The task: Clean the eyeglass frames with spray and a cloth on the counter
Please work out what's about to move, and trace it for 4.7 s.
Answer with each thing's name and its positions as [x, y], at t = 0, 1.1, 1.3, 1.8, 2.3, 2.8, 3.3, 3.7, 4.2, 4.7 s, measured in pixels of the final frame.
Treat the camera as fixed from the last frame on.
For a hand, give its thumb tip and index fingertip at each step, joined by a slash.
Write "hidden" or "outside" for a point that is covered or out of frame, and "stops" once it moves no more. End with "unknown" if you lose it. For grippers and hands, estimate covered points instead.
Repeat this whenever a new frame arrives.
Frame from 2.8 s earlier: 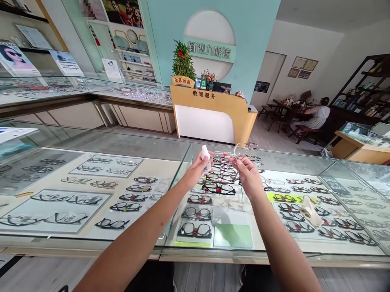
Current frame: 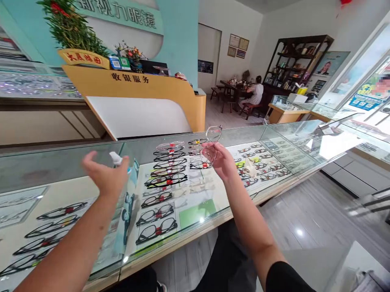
clear-framed eyeglasses: [211, 144] [285, 154] [251, 152] [164, 148] [174, 145] [178, 145] [174, 162] [172, 147] [156, 154] [151, 156]
beige cleaning cloth: [249, 167] [246, 165] [202, 150] [143, 158] [148, 160] [155, 173] [166, 193] [163, 173] [144, 157] [143, 160]
left hand: [127, 159]/[103, 154] [243, 158]/[240, 155] [199, 150]/[198, 146] [139, 152]/[144, 147] [143, 155]/[153, 149] [141, 158]/[157, 161] [166, 174]/[168, 178] [156, 161]/[161, 160] [144, 156]/[139, 149] [138, 153]/[138, 153]
right hand: [214, 142]/[212, 145] [289, 154]/[285, 155] [254, 151]/[249, 153] [166, 145]/[167, 150] [176, 143]/[177, 147] [179, 146]/[179, 149] [177, 165]/[179, 169] [177, 151]/[177, 151] [158, 156]/[163, 161] [152, 162]/[157, 167]

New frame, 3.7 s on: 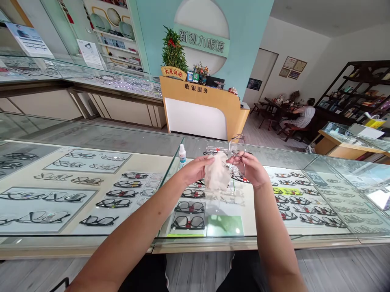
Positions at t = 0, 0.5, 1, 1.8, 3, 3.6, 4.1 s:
clear-framed eyeglasses: [236, 153] [223, 156] [216, 155] [215, 156] [213, 158] stops
beige cleaning cloth: [218, 173] [208, 154] [206, 157] [213, 153] [210, 157] stops
left hand: [217, 161]/[218, 161] [211, 154]/[207, 147] [207, 150]/[205, 150] [215, 151]/[213, 156] [218, 160]/[215, 157] [216, 156]/[214, 154] [215, 159]/[217, 153]
right hand: [241, 158]/[238, 158] [226, 158]/[225, 163] [218, 161]/[218, 166] [214, 163]/[212, 166] [214, 165]/[211, 168] [213, 164]/[209, 168] [214, 163]/[212, 168]

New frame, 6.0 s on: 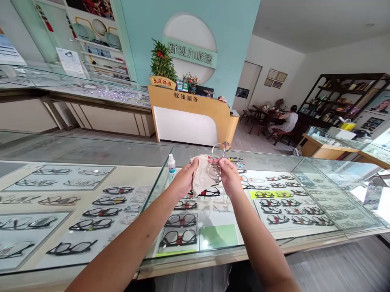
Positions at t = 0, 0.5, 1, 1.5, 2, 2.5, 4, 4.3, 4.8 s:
beige cleaning cloth: [203, 174] [206, 181] [207, 183] [208, 181] [207, 182] [205, 178] [206, 182] [203, 179] [203, 178]
left hand: [201, 157]/[205, 162] [208, 167]/[213, 172] [214, 176]/[215, 170] [215, 174]/[216, 171] [212, 170]/[214, 173] [212, 168]/[210, 175] [216, 173]/[215, 172] [209, 165]/[212, 168] [212, 167]/[211, 169]
right hand: [219, 161]/[216, 165] [216, 162]/[213, 166] [219, 160]/[215, 163] [219, 160]/[215, 163] [216, 162]/[213, 166] [212, 166]/[212, 169] [215, 162]/[211, 167] [211, 165]/[209, 169] [211, 166]/[209, 170]

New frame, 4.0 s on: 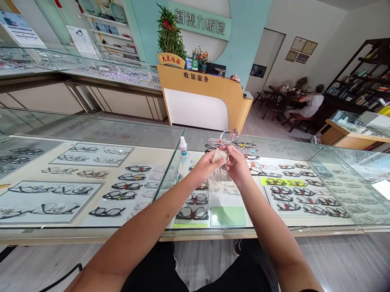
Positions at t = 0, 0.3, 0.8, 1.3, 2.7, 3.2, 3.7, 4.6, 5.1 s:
clear-framed eyeglasses: [224, 147] [222, 147] [222, 147] [224, 147] [236, 142] [240, 140] [241, 146] [225, 149] [222, 123]
beige cleaning cloth: [218, 166] [214, 163] [214, 162] [219, 165] [218, 175] [221, 183] [226, 198] stops
left hand: [228, 157]/[227, 156] [221, 148]/[224, 152] [224, 151]/[223, 153] [228, 157]/[227, 153] [220, 171]/[228, 162] [229, 179]/[232, 172] [226, 167]/[225, 157] [220, 155]/[208, 136] [219, 128]/[203, 106]
right hand: [227, 146]/[223, 150] [224, 149]/[221, 152] [223, 149]/[221, 154] [227, 146]/[224, 151] [238, 142]/[237, 146] [243, 142]/[239, 145] [244, 146]/[242, 152] [264, 137]/[251, 146] unknown

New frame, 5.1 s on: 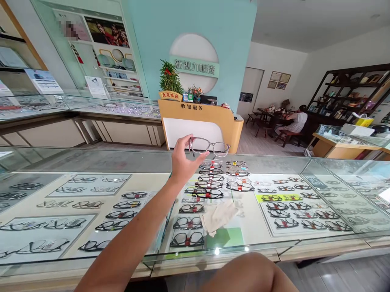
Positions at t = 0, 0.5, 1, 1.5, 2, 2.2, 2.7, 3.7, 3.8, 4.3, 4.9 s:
clear-framed eyeglasses: [208, 148] [208, 128] [218, 134] [218, 133] stops
left hand: [206, 152]/[192, 137] [205, 131]/[187, 113] [215, 138]/[200, 124] [215, 138]/[202, 124] [214, 138]/[201, 123] [214, 139]/[202, 123] [215, 139]/[202, 125] [209, 137]/[200, 124] [209, 137]/[200, 124] [210, 138]/[201, 122] [211, 139]/[203, 123]

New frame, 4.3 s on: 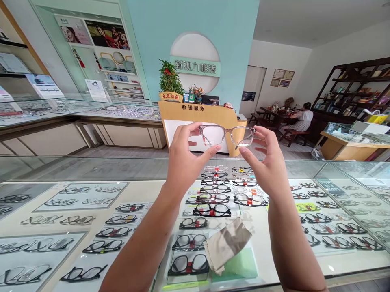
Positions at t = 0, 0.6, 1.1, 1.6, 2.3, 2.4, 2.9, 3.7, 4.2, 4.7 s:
clear-framed eyeglasses: [227, 136] [229, 137] [228, 136] [228, 137] [226, 137] [226, 137] [222, 143] [217, 176] [218, 179] [219, 181]
left hand: [217, 146]/[204, 125] [218, 147]/[207, 126] [219, 147]/[206, 123] [220, 146]/[206, 124] [219, 145]/[205, 126] [219, 145]/[204, 125] [215, 152]/[197, 132] [214, 187]/[198, 170] stops
right hand: [242, 148]/[251, 128] [243, 149]/[253, 128] [244, 149]/[250, 128] [243, 148]/[250, 128] [240, 149]/[248, 132] [240, 149]/[248, 132] [248, 149]/[248, 138] [239, 178]/[234, 171] [239, 178]/[232, 172] [241, 179]/[230, 174]

